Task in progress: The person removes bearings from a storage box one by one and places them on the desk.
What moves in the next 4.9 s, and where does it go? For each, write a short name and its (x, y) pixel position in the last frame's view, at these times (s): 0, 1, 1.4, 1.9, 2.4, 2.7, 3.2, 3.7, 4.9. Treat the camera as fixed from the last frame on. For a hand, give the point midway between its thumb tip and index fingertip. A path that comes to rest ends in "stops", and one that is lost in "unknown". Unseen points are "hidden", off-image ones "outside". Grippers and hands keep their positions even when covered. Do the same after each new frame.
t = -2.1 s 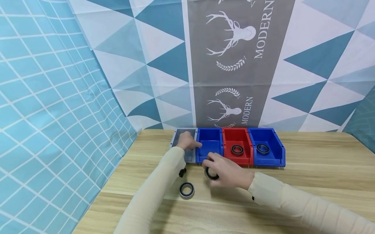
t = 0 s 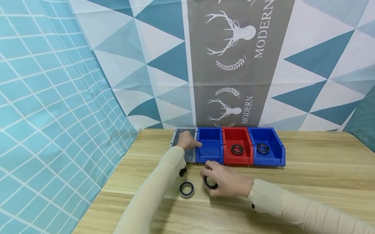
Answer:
black and silver ring bearing: (210, 182) (212, 187) (211, 188) (212, 189) (212, 190) (212, 191) (211, 191) stops
right hand: (202, 186) (203, 191) (203, 193) (204, 194) (204, 195) stops

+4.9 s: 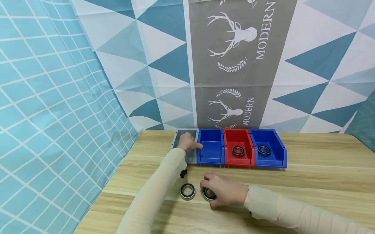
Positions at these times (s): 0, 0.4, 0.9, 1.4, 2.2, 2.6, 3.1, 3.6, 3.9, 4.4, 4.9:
left hand: (195, 146) (195, 146) (195, 147) (195, 146) (195, 146) (195, 146) (195, 146) (196, 144) (197, 145) (202, 138) (219, 133)
right hand: (203, 199) (203, 199) (203, 198) (203, 195) (218, 168) (233, 154) (242, 144) (249, 142) (250, 143) stops

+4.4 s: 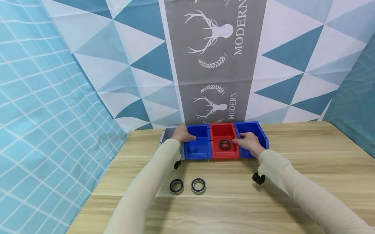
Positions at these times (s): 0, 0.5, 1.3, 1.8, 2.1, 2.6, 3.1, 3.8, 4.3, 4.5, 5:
left hand: (188, 134) (205, 129) (215, 135) (222, 137) (223, 137) (225, 139) (225, 142) (226, 144) stops

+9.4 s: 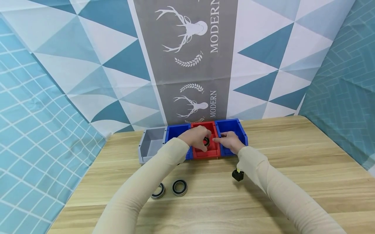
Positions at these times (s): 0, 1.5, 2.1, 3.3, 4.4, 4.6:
black and silver ring bearing: (204, 141) (205, 150) (206, 151) (203, 160) (205, 169) (205, 171)
left hand: (206, 146) (207, 154) (208, 155) (205, 165) (206, 174) (205, 176)

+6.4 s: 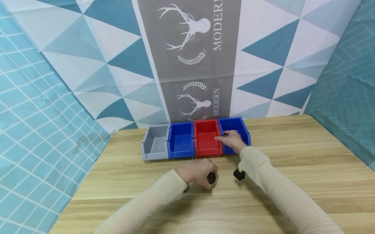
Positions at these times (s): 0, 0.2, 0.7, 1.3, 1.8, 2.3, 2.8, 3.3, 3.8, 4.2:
left hand: (211, 184) (211, 185) (211, 187) (212, 186) (209, 156) (212, 140) (212, 142) (218, 139) stops
right hand: (218, 135) (218, 135) (218, 135) (218, 135) (217, 135) (218, 135) (221, 128) (227, 129) (227, 132) (227, 134)

